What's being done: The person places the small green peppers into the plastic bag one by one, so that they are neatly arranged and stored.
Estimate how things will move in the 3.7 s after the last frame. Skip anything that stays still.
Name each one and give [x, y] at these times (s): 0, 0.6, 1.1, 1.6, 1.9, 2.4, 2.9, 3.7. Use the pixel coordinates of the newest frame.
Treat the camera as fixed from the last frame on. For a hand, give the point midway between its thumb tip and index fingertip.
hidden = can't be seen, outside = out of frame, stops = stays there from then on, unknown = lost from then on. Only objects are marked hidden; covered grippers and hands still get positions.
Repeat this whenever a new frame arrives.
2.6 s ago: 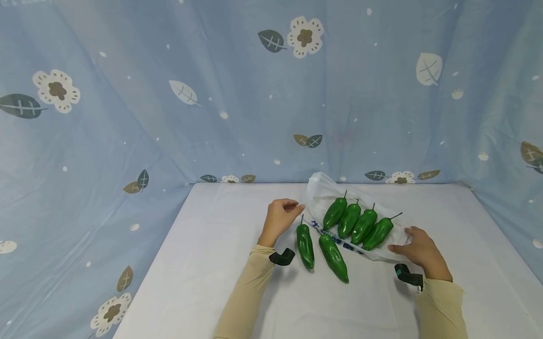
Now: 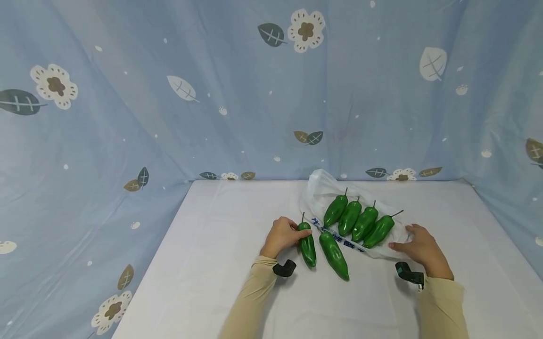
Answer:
small green pepper: [307, 244] [306, 245] [302, 243] [300, 241] [297, 239] [293, 232] [291, 223] [298, 212]
left hand: [304, 235] [304, 237] [300, 231] [297, 229] [295, 228] [291, 221] [290, 212] [298, 201]

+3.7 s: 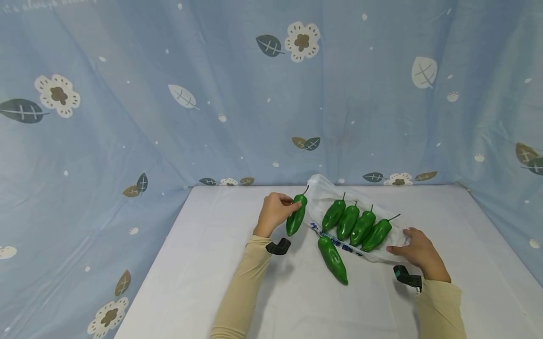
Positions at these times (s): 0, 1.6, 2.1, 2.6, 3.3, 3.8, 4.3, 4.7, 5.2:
small green pepper: [296, 216] [314, 202] [317, 201] [319, 201] [320, 203] [320, 205] stops
left hand: [297, 205] [316, 191] [320, 191] [322, 192] [324, 196] [324, 197] stops

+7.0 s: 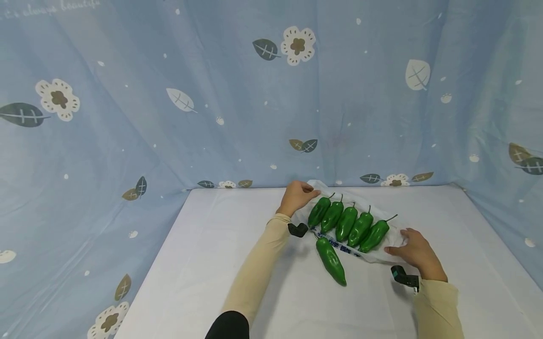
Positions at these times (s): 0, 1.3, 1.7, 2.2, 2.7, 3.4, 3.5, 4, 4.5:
left hand: [317, 192] [304, 213] [305, 227] [310, 240] [313, 244] [321, 251] [323, 254] [328, 253] [327, 249]

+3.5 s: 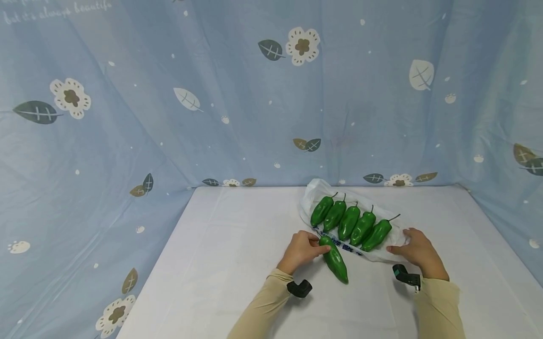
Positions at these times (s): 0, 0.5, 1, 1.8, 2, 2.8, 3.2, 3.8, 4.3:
small green pepper: [334, 259] [337, 261] [338, 260] [340, 269] [338, 273] [332, 274] [328, 271] [324, 258] [318, 239]
left hand: [325, 252] [331, 251] [330, 247] [335, 252] [336, 256] [336, 263] [333, 261] [329, 247] [322, 228]

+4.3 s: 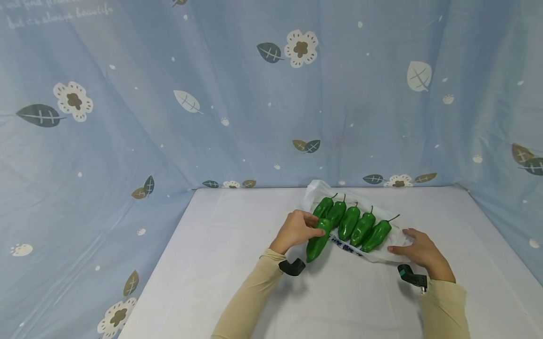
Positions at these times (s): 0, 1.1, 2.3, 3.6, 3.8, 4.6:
small green pepper: [318, 240] [318, 215] [314, 200] [313, 200] stops
left hand: [322, 229] [320, 204] [319, 190] [316, 191] [316, 192] [315, 195]

